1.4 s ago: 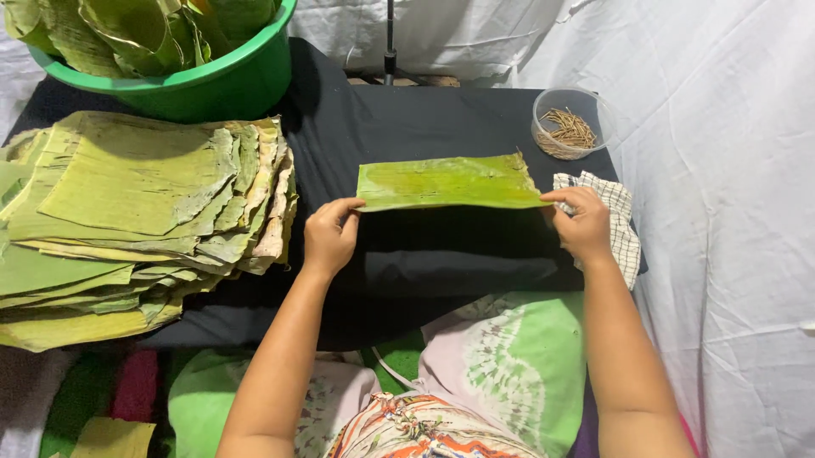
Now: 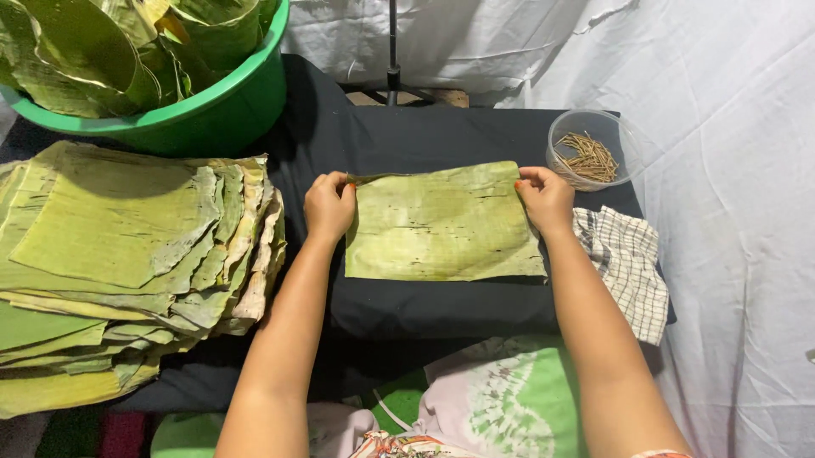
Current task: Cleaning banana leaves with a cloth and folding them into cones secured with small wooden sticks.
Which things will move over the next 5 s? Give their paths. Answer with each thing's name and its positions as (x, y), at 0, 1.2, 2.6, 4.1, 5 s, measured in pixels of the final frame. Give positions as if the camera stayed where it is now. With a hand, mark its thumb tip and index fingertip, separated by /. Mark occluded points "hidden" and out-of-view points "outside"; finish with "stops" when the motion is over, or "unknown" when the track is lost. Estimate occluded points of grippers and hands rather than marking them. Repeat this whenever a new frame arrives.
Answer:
banana leaf piece with a pale ragged edge: (442, 223) (440, 222) (438, 218) (424, 219) (431, 199)
left hand: (352, 190)/(351, 184) (346, 190)/(349, 173) (394, 196)/(400, 183) (394, 186)/(392, 164) (332, 154)/(334, 154)
right hand: (516, 185)/(518, 175) (512, 190)/(510, 182) (514, 190)/(516, 171) (487, 189)/(470, 174) (461, 248)/(457, 210)

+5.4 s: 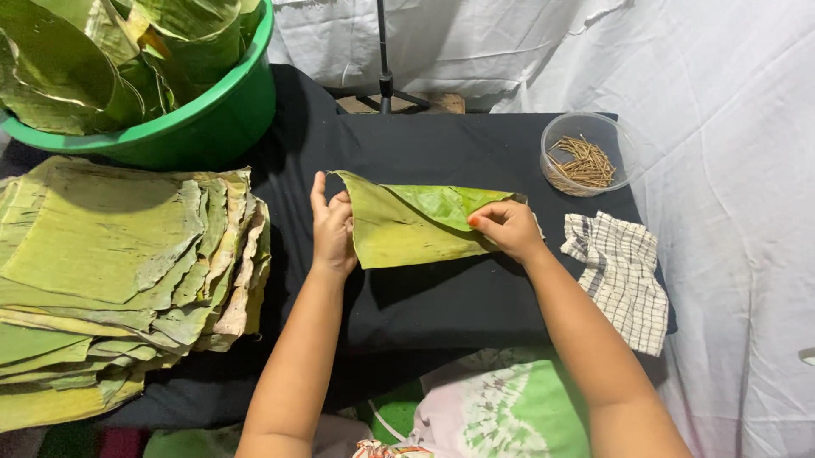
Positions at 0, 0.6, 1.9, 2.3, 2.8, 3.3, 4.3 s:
banana leaf piece with a pale ragged edge: (427, 221) (427, 218) (467, 222) (453, 242) (459, 234) (478, 178) (444, 161)
left hand: (355, 208)/(318, 178) (331, 199)/(352, 195) (429, 251)/(430, 209) (424, 261)/(438, 246) (437, 257)/(450, 243) (488, 217)/(477, 205) (441, 194)/(431, 177)
right hand: (470, 224)/(470, 221) (474, 239)/(462, 228) (478, 255)/(497, 251) (481, 257)/(504, 257) (486, 247)/(499, 247) (482, 222)/(525, 166) (456, 241)/(471, 188)

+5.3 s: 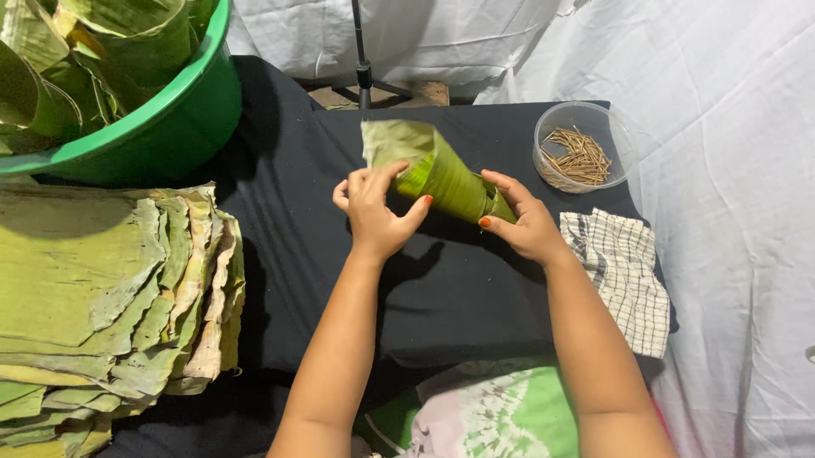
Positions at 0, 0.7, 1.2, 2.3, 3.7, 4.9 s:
banana leaf piece with a pale ragged edge: (439, 177) (428, 233) (424, 227) (439, 207) (507, 165) (498, 168)
left hand: (436, 200)/(409, 163) (433, 242)/(439, 229) (431, 229)/(430, 214) (436, 206)/(439, 204) (521, 150)/(507, 156) (511, 157)/(502, 161)
right hand: (475, 225)/(482, 178) (470, 269)/(458, 215) (484, 205)/(479, 204) (466, 205)/(458, 191) (621, 171)/(608, 147) (581, 150)/(574, 136)

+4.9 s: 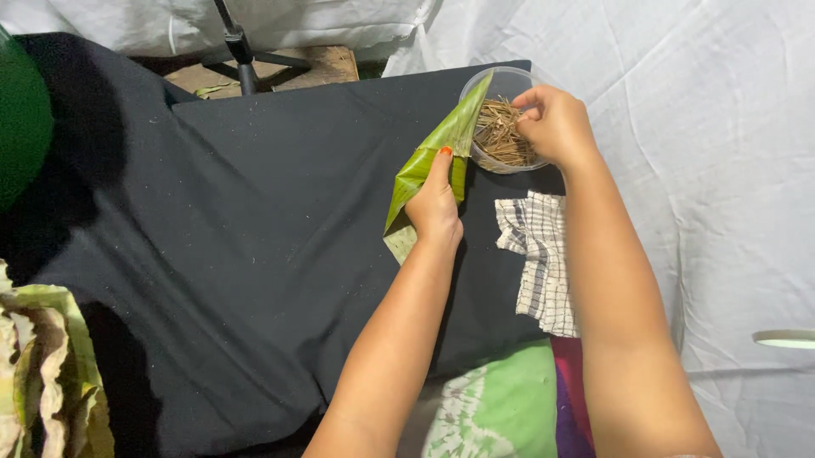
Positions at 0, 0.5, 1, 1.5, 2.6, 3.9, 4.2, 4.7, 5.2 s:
banana leaf piece with a pale ragged edge: (433, 162) (431, 163) (434, 160) (434, 158) (424, 157) (440, 146) (437, 147) (438, 146) (445, 147)
small wooden stick: (516, 116) (518, 114) (520, 112) (491, 125) (452, 142) (465, 139) (462, 138) (467, 136) (475, 137)
right hand: (523, 129)/(514, 111) (526, 129)/(516, 105) (531, 120)/(527, 116) (498, 119)/(491, 125) (462, 136)/(456, 141) (477, 130)/(473, 136) (473, 127)/(469, 136) (482, 134)/(481, 131) (485, 129)/(500, 129)

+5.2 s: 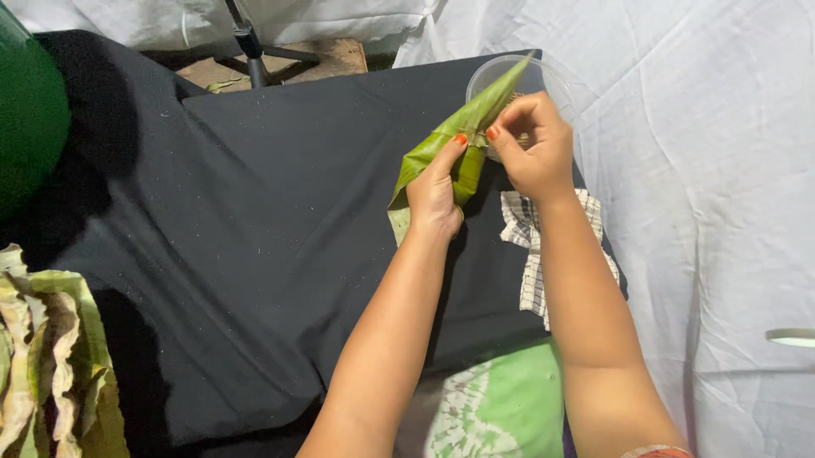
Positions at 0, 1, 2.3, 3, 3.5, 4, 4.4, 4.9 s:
banana leaf piece with a pale ragged edge: (451, 144) (513, 132) (430, 72) (546, 114) (543, 115) (548, 91) (411, 100) outside
small wooden stick: (481, 134) (548, 128) (454, 142) (515, 184) (510, 190) (505, 167) (412, 188) hidden
left hand: (460, 138)/(450, 136) (442, 131)/(443, 112) (472, 151)/(455, 141) (532, 211)/(524, 203) (526, 220)/(518, 201) (503, 206)/(501, 182) (389, 163)/(373, 130) outside
right hand: (491, 126)/(507, 125) (639, 84)/(606, 76) (498, 143)/(504, 134) (576, 109)/(521, 89) (595, 107)/(516, 93) (591, 89)/(542, 61) (459, 82)/(435, 64) outside

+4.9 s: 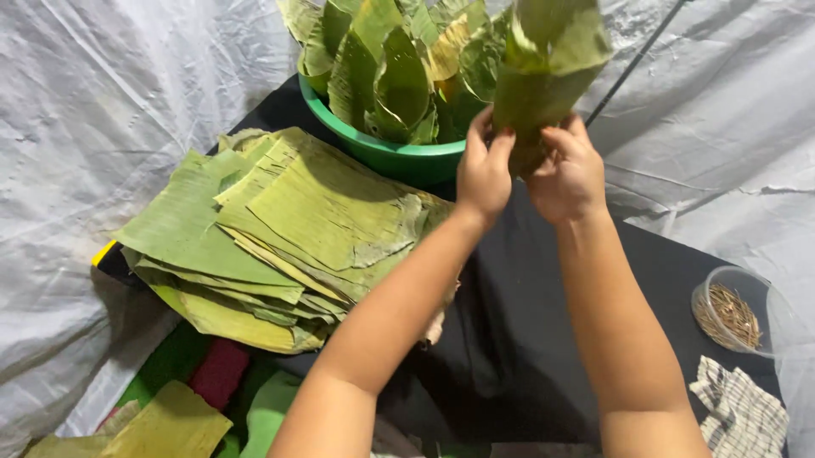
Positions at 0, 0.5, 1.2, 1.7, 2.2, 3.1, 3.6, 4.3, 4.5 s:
banana leaf piece with a pale ragged edge: (541, 76) (483, 33) (462, 54) (467, 59) (468, 101) stops
banana leaf piece with dark streaks: (334, 210) (334, 210) (334, 210) (334, 210) (334, 210) (320, 204) (330, 216) (393, 230) (459, 242)
left hand: (513, 128)/(499, 106) (452, 105)/(435, 57) (417, 104)/(427, 75) (412, 104)/(433, 59) (272, 146)/(285, 132) (255, 216)/(249, 209) (276, 225)/(249, 221) (300, 227)/(296, 221) (343, 227)/(345, 220)
right hand: (538, 130)/(546, 98) (473, 98)/(534, 50) (449, 127)/(449, 89) (475, 96)/(468, 87) (456, 170)/(457, 139) (383, 272)/(369, 249) (407, 272)/(385, 265) (461, 267)/(468, 241) (522, 286)/(530, 262)

